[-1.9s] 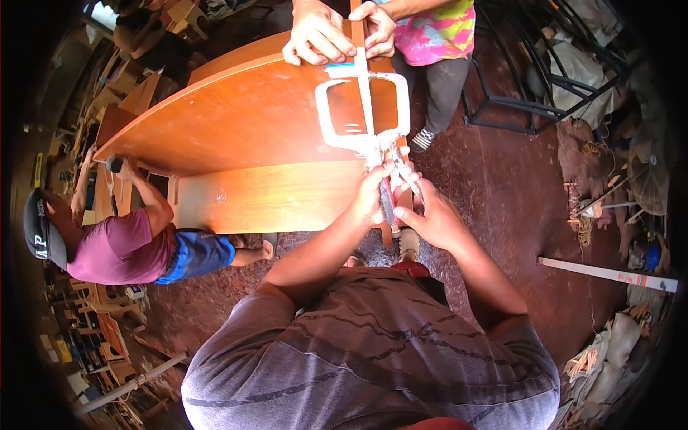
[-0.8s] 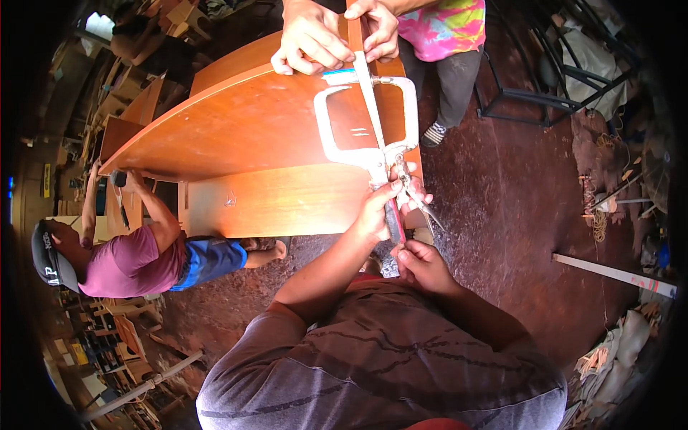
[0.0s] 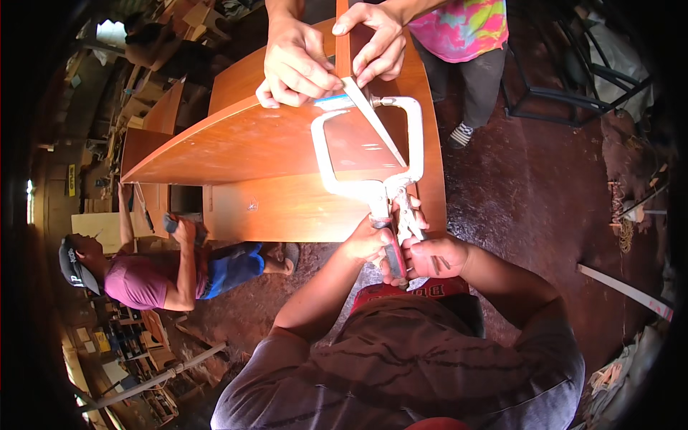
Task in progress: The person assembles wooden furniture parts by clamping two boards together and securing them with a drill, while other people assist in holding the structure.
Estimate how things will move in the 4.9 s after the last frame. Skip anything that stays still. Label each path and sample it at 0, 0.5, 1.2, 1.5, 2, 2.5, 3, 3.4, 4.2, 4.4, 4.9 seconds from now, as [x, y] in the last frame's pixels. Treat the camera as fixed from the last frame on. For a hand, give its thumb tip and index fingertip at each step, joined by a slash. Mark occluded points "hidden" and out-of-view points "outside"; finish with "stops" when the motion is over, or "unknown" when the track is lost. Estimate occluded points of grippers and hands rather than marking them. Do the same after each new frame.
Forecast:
left hand: [383, 232]/[416, 198] [378, 221]/[413, 201] [336, 102]/[342, 59] [330, 92]/[340, 63] [326, 85]/[341, 63] [330, 85]/[341, 66] [328, 85]/[339, 68] [343, 83]/[353, 64] [344, 79]/[352, 66] [341, 84]/[346, 70] [336, 88]/[331, 67]
right hand: [416, 242]/[387, 254] [410, 244]/[384, 254] [398, 252]/[376, 253] [396, 252]/[376, 252] [396, 250]/[376, 251] [398, 250]/[374, 247] [396, 246]/[382, 250] [393, 247]/[377, 255] [384, 246]/[377, 259] [385, 245]/[375, 256] [460, 247]/[440, 228]

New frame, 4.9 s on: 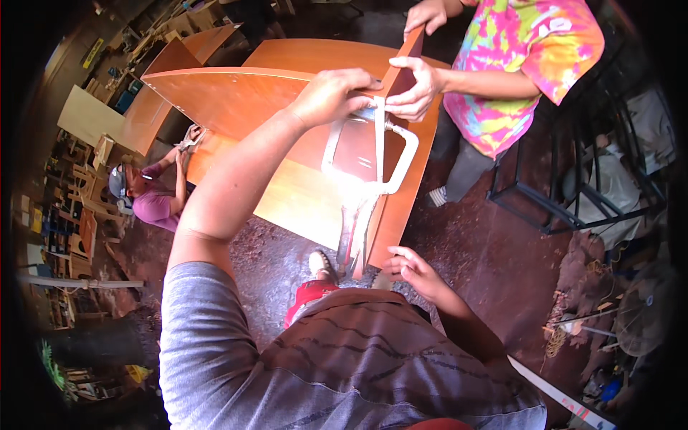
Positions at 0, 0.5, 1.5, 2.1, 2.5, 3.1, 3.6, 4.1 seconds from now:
left hand: [368, 101]/[374, 85] [379, 97]/[385, 87] [369, 101]/[364, 67] [308, 250]/[292, 240] [329, 287]/[323, 281] [315, 270]/[313, 265] [308, 273]/[305, 267] [302, 282]/[304, 278]
right hand: [401, 265]/[390, 247] [396, 200]/[395, 174] [373, 94]/[376, 77] [363, 87]/[371, 74] [389, 79]/[392, 75] [396, 77]/[402, 79] [387, 78]/[392, 77] [382, 81]/[387, 77]

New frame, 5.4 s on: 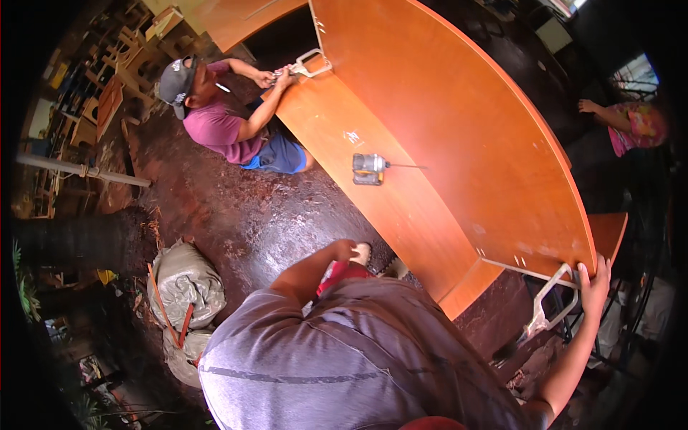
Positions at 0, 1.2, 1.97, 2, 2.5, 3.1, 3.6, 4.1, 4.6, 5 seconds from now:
left hand: [358, 252]/[354, 245] [357, 217]/[356, 217] [592, 276]/[596, 260] [592, 277]/[595, 260] [592, 266]/[585, 257] [592, 266]/[583, 260] [590, 280]/[594, 269] [583, 281]/[595, 271] [584, 275]/[593, 265] [587, 279]/[601, 267]
right hand: [584, 264]/[596, 251] [499, 290]/[502, 288] [587, 291]/[599, 283] [589, 290]/[601, 281] [588, 277]/[593, 271] [590, 277]/[594, 272] [591, 287]/[593, 281] [580, 304]/[585, 298] [568, 306]/[572, 302] [560, 310]/[564, 305]

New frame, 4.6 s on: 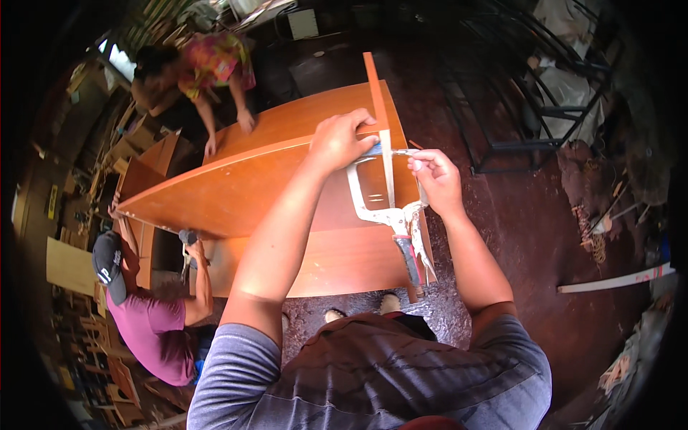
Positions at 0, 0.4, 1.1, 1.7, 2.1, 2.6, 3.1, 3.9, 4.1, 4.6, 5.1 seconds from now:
grey and yellow cordless drill: [189, 239] [189, 239] [189, 239] [189, 239] [189, 239] [189, 239] [189, 239] [189, 239] [189, 239] [237, 265] [248, 292]
left hand: [374, 136]/[368, 120] [377, 133]/[376, 108] [368, 133]/[377, 108] [382, 141]/[385, 116] [351, 171]/[351, 150] [314, 320]/[312, 320] [308, 314]/[309, 315] [292, 308]/[294, 308] [243, 281]/[245, 281] [248, 271]/[249, 266] [283, 224]/[289, 221]
right hand: [413, 162]/[412, 155] [416, 173]/[414, 165] [418, 178]/[416, 171] [417, 176]/[414, 172] [419, 170]/[418, 174] [351, 154]/[348, 151] [263, 131]/[274, 124] [250, 149]/[248, 144] [290, 278]/[291, 266] [269, 290]/[278, 273] [290, 309]/[298, 297]

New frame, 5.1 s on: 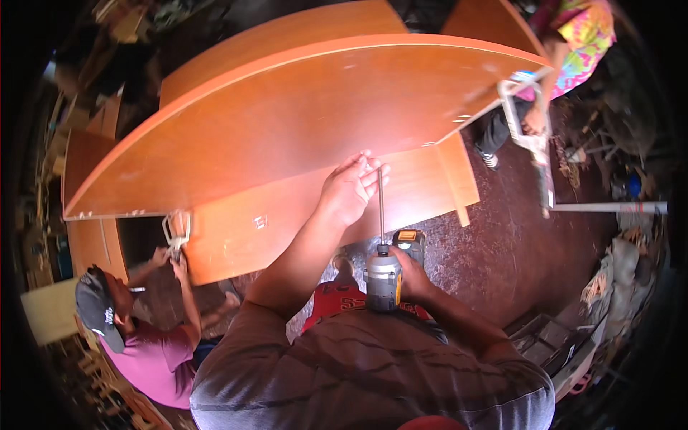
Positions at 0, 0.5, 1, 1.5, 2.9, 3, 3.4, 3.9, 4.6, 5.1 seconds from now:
grey and yellow cordless drill: [387, 275] [482, 318] [465, 286] [447, 237] [406, 90] [405, 89] [411, 86] [426, 88] [424, 89] [430, 88]
small metal screw: [378, 164] [454, 152] [453, 115] [489, 98] [513, 63] [512, 64] hidden hidden hidden hidden
left hand: [366, 156]/[372, 150] [452, 140]/[460, 134] [455, 105]/[463, 103] [493, 98]/[492, 98] [516, 61]/[527, 65] [514, 62]/[526, 65] [518, 67]/[540, 69] [549, 54]/[554, 60] stops
right hand: [381, 271]/[381, 251] [423, 294]/[443, 244] [401, 269]/[436, 211] [404, 235]/[446, 194] [394, 107]/[442, 95] [391, 108]/[438, 95] [401, 101]/[443, 94] [401, 80]/[434, 87] [405, 85]/[433, 88] [416, 92]/[436, 92]

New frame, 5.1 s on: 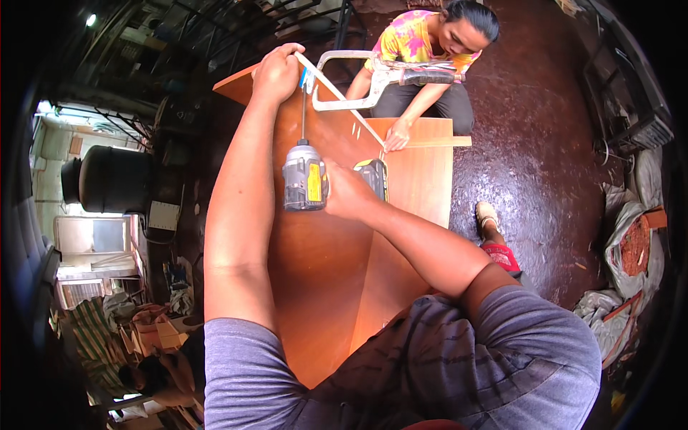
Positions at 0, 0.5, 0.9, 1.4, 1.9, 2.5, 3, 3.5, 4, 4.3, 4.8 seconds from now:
large locking C-clamp with red and black grip: [381, 76] [381, 76] [381, 76] [381, 76] [381, 76] [381, 76] [381, 76] [381, 76] [381, 76] [408, 77] [387, 71]
grey and yellow cordless drill: [314, 181] [315, 179] [315, 177] [315, 182] [398, 254] [422, 291] [398, 344] [401, 358] [398, 352] stops
left hand: [291, 53]/[301, 45] [291, 53]/[301, 44] [290, 53]/[300, 44] [297, 58]/[300, 47] [310, 65]/[307, 58] [399, 302]/[401, 299] [380, 351]/[383, 347] [377, 365]/[381, 363] [415, 241]/[407, 237] [439, 92]/[436, 93] [420, 85]/[414, 89]
right hand: [316, 191]/[321, 171] [318, 189]/[323, 174] [318, 188]/[323, 172] [318, 188]/[323, 161] [399, 262]/[379, 238] [435, 291]/[410, 297] [447, 264]/[419, 257] [496, 182]/[486, 172] [454, 64]/[449, 73] [456, 91]/[448, 95] [437, 96]/[431, 98]

